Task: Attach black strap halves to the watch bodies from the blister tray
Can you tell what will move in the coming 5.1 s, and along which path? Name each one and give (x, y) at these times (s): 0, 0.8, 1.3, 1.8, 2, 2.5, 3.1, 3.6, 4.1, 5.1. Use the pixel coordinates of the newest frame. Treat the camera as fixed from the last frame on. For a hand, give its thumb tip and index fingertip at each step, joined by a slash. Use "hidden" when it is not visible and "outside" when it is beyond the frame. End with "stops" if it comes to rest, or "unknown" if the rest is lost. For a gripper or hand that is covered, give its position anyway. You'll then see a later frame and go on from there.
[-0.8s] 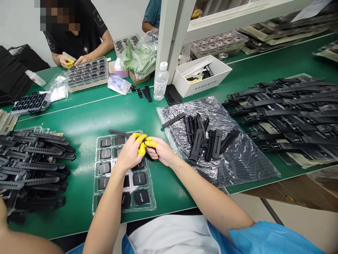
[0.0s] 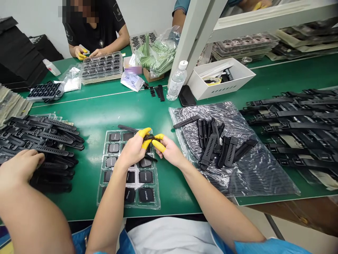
black smartwatch with strap: (149, 139) (131, 137) (128, 136) stops
black square watch body: (115, 136) hidden hidden (115, 137) (115, 136) (111, 129) (150, 140) (151, 140) (152, 139) (118, 131)
black watch strap halves: (186, 122) (186, 122) (186, 122) (188, 125) (185, 125) (171, 137) (159, 150) (160, 150) (161, 149) (143, 144)
left hand: (146, 141)/(150, 130) (114, 139)/(122, 134) (112, 134)/(110, 133) (111, 142)/(115, 133) (111, 139)/(114, 133) (115, 130)/(113, 127) (145, 143)/(155, 134) (147, 142)/(156, 134) (149, 143)/(156, 132) (122, 126)/(120, 127)
right hand: (152, 141)/(153, 142) (150, 142)/(147, 141) (156, 133)/(154, 132) (180, 127)/(181, 128) (182, 128)/(185, 123) (169, 128)/(170, 129) (153, 144)/(154, 147) (155, 144)/(156, 146) (156, 141)/(158, 144) (148, 144)/(150, 153)

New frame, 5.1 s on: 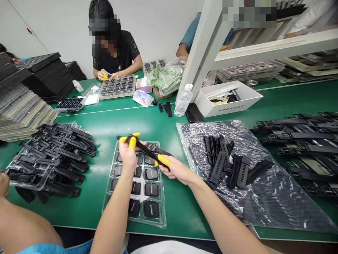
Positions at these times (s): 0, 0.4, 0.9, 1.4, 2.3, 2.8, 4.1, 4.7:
black square watch body: (130, 140) (159, 151) (159, 151) (160, 151) (160, 151) (159, 153) (124, 149) (122, 144)
black watch strap halves: (152, 155) (165, 168) (164, 167) (164, 167) (162, 169) (164, 167) hidden hidden
left hand: (133, 136)/(132, 137) (155, 155)/(165, 145) (153, 155)/(164, 146) (157, 154)/(165, 145) (158, 153)/(166, 147) (159, 157)/(165, 149) unknown
right hand: (156, 155)/(158, 164) (160, 153)/(162, 157) (161, 152)/(163, 156) (163, 151)/(164, 154) (162, 153)/(165, 157) (161, 152)/(165, 157) (169, 151)/(166, 149) (208, 143)/(209, 133)

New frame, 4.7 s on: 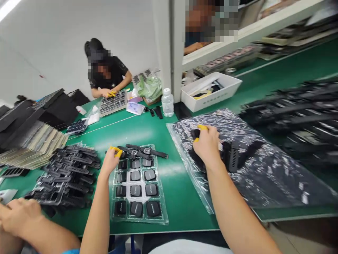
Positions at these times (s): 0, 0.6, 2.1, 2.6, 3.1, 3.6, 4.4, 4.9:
black square watch body: (147, 162) (149, 159) (151, 155) (157, 155) (159, 157) (158, 158) (155, 157) (151, 155)
black watch strap halves: (196, 134) (200, 134) (158, 168) (160, 168) (163, 171) (163, 171) (164, 168) (163, 171)
left hand: (122, 153)/(123, 153) (145, 164)/(147, 164) (149, 160)/(156, 149) (152, 159)/(158, 150) (155, 161)/(158, 153) (155, 163)/(157, 156) (155, 160)/(155, 152) unknown
right hand: (197, 138)/(197, 128) (200, 136)/(202, 133) (150, 158)/(153, 161) (151, 156)/(158, 162) (153, 158)/(163, 167) (154, 158)/(162, 168) (156, 157)/(160, 168) (155, 156)/(158, 169)

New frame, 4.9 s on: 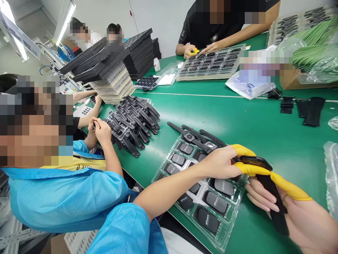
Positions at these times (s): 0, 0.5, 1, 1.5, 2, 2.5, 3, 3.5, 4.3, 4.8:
black square watch body: (248, 160) (244, 153) (217, 134) (192, 126) (254, 168) (261, 169) (259, 170) (226, 145) (230, 166) (230, 165)
black watch strap halves: (274, 202) (269, 195) (249, 173) (235, 159) (263, 191) (267, 190) (264, 189) (260, 164) (256, 185) (256, 187)
right hand: (268, 171)/(263, 191) (261, 171)/(261, 193) (253, 174)/(251, 191) (250, 175)/(249, 179) (261, 171)/(258, 177) (274, 171)/(277, 178) (265, 171)/(268, 179) (265, 172)/(258, 172) (267, 183)/(265, 187) outside

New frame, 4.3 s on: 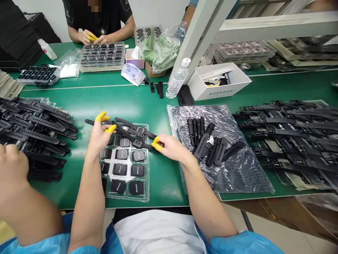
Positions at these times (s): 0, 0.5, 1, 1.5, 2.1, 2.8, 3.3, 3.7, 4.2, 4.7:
black square watch body: (123, 155) (123, 155) (122, 151) (121, 142) (121, 141) (143, 141) stops
black watch strap halves: hidden (201, 123) (195, 125) (192, 125) (187, 125) (148, 152) (148, 154) (147, 150) (150, 149) (150, 149)
left hand: (114, 127)/(107, 114) (122, 143)/(123, 146) (119, 145)/(122, 142) (121, 144)/(124, 139) (120, 143)/(121, 143) (137, 144)/(146, 136) (135, 145)/(145, 136) (136, 142)/(146, 133) (143, 145)/(146, 135) (143, 147)/(145, 138)
right hand: (153, 143)/(154, 146) (194, 123)/(204, 116) (193, 123)/(193, 123) unknown

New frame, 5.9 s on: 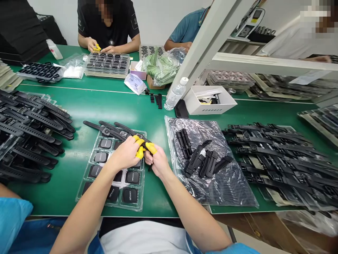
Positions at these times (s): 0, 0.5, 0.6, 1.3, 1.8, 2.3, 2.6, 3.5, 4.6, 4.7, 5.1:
black square watch body: (143, 145) (142, 145) (142, 145) (141, 146) (144, 144) (143, 145) (142, 145) (103, 124) (145, 144) (145, 146) (146, 148)
black watch strap halves: (148, 153) (147, 153) (147, 154) (147, 154) (150, 154) (148, 155) (147, 154) (129, 144) (145, 161) (146, 162) (148, 164)
left hand: (139, 150)/(144, 145) (139, 149)/(146, 144) (138, 151)/(145, 145) (138, 146)/(146, 143) (140, 147)/(147, 142) (139, 146)/(146, 142) (138, 147)/(146, 141) (110, 121)/(105, 124) (138, 147)/(149, 138) (140, 148)/(151, 139) (144, 151)/(151, 141)
right hand: (145, 143)/(147, 151) (145, 144)/(147, 151) (145, 145)/(147, 151) (145, 145)/(145, 152) (148, 143)/(150, 151) (146, 144)/(147, 151) (146, 144)/(146, 151) (140, 151)/(140, 160) (145, 147)/(147, 150) (146, 146)/(148, 149) (144, 149)/(149, 153)

